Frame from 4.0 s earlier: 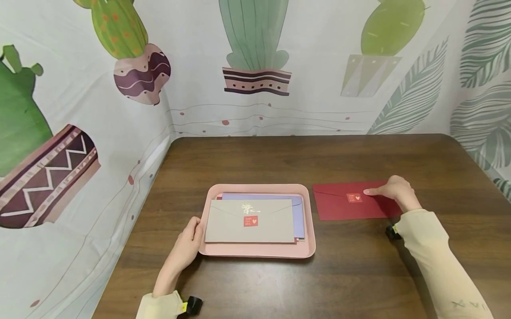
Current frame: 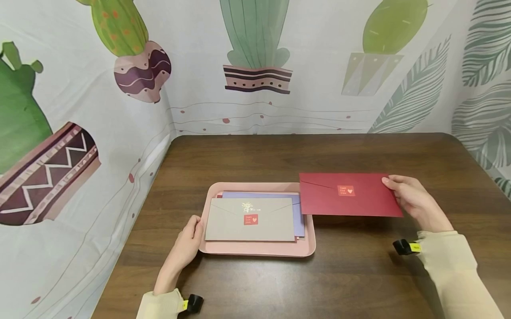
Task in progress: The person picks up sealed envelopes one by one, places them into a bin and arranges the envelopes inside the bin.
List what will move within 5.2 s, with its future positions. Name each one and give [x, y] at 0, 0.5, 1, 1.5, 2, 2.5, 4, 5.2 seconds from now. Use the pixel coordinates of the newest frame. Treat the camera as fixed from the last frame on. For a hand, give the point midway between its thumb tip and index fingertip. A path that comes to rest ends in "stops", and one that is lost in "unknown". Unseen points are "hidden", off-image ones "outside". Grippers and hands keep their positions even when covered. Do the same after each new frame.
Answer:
dark red envelope with heart sticker: [349, 194] [344, 196] [340, 198] [334, 200] [330, 201] [326, 203] [312, 207] [302, 211]

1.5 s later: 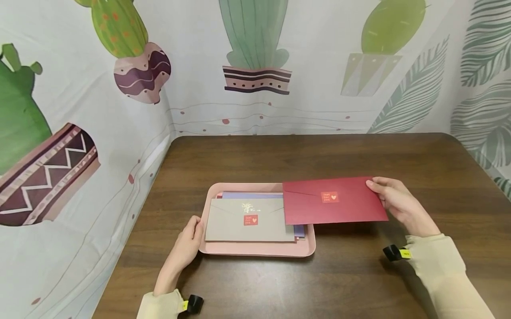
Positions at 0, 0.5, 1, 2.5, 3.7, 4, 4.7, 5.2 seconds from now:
dark red envelope with heart sticker: [334, 200] [330, 202] [326, 203] [312, 208] [302, 211] [297, 213] [294, 212] [292, 213]
right hand: [358, 183] [354, 184] [351, 184] [337, 188] [327, 190] [323, 191] [318, 192] [317, 192]

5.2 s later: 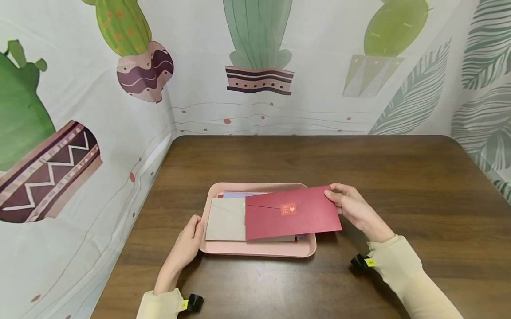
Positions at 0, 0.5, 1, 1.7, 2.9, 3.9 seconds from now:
dark red envelope with heart sticker: [292, 213] [289, 212] [285, 213] [281, 214] [270, 214] hidden
right hand: [318, 192] [315, 192] [311, 193] [306, 193] [297, 194] unknown

